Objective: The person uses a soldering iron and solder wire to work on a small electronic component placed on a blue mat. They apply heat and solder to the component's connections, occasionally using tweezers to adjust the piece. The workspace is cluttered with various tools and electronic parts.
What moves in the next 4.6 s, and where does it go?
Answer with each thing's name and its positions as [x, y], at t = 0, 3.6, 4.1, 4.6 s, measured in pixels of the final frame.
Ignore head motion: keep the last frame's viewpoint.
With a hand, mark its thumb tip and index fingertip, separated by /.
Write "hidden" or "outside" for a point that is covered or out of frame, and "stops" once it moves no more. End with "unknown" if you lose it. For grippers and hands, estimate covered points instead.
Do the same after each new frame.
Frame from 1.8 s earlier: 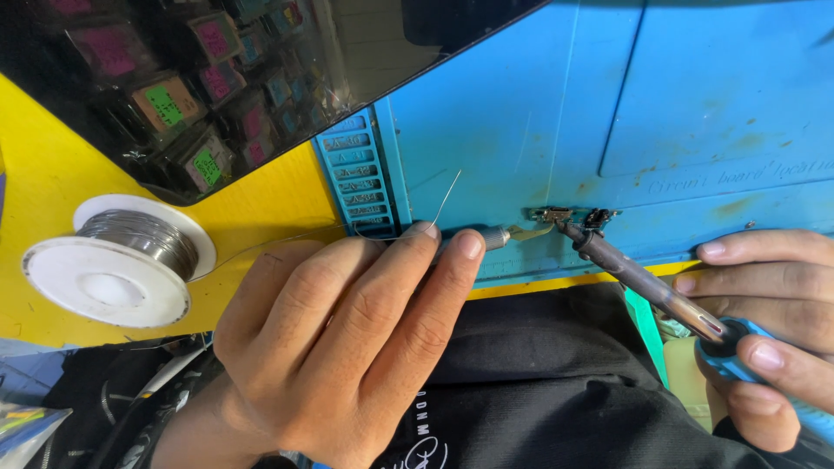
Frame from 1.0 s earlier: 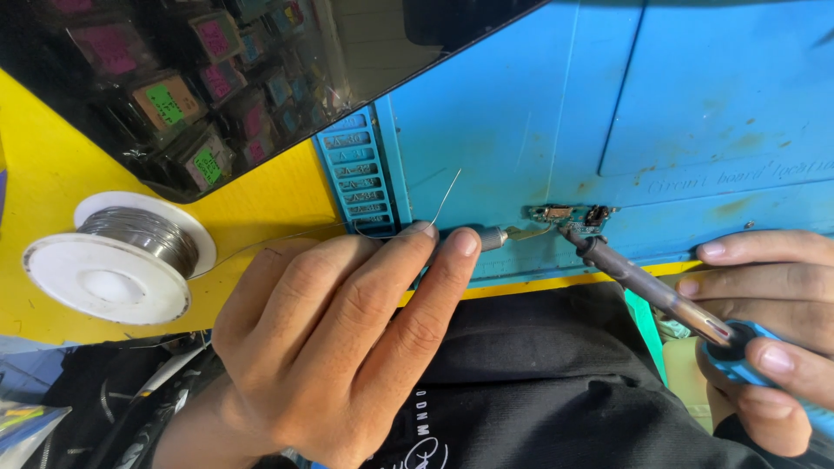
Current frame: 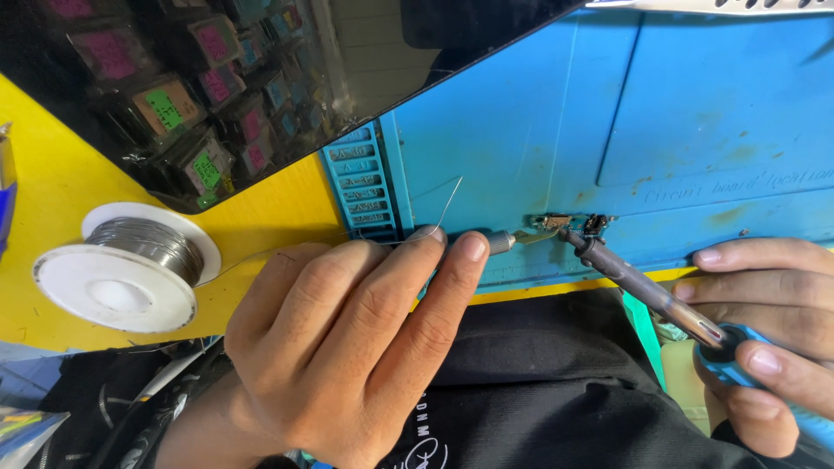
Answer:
soldering iron with blue handle: [704, 331] [833, 274] outside outside
right hand: [780, 416]/[757, 361] outside outside outside

